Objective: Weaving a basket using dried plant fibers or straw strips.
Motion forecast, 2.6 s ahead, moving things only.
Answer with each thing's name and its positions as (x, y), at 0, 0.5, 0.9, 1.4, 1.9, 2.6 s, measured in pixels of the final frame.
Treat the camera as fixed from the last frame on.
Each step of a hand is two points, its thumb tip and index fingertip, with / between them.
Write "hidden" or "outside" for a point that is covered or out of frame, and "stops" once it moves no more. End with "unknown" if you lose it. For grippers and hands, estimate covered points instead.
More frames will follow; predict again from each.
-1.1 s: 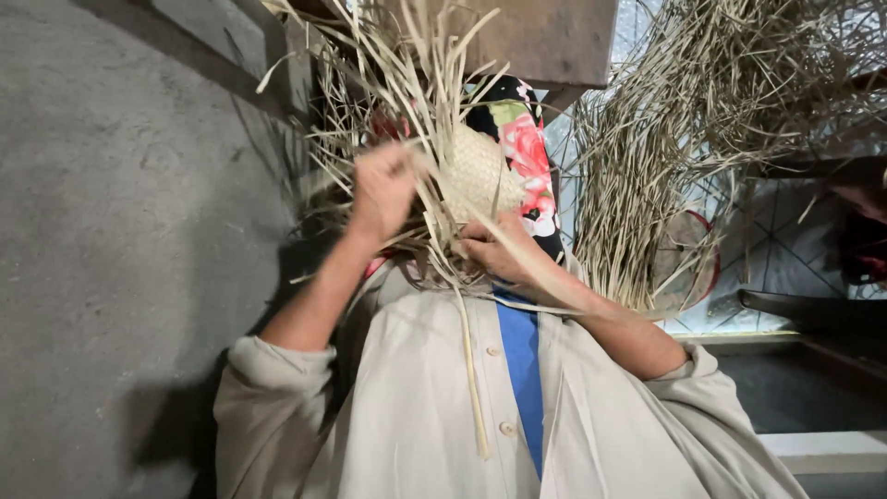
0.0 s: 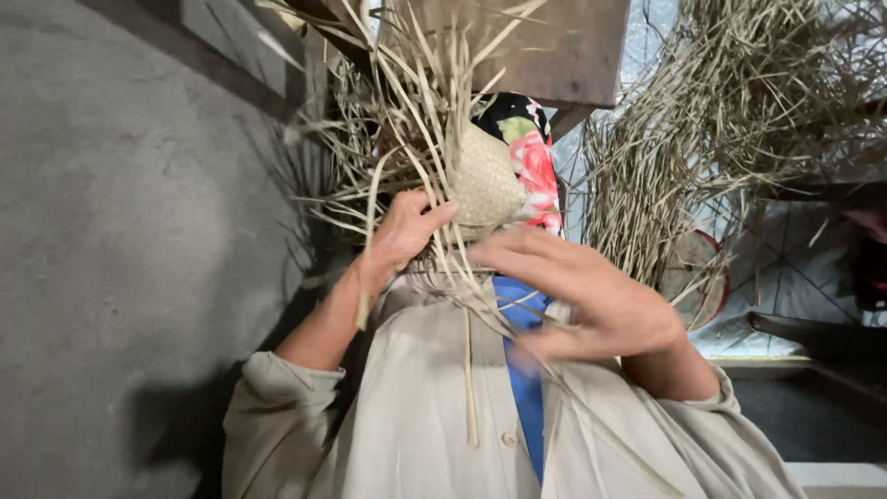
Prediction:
left hand: (458, 206)/(463, 207) (453, 195)/(450, 187) (449, 193)/(439, 192) (439, 188)/(439, 200) (444, 185)/(434, 206) (433, 216)/(432, 212)
right hand: (521, 366)/(476, 259) (448, 211)/(443, 187) (438, 204)/(427, 185) (440, 203)/(439, 201) (442, 211)/(442, 199) (450, 223)/(453, 222)

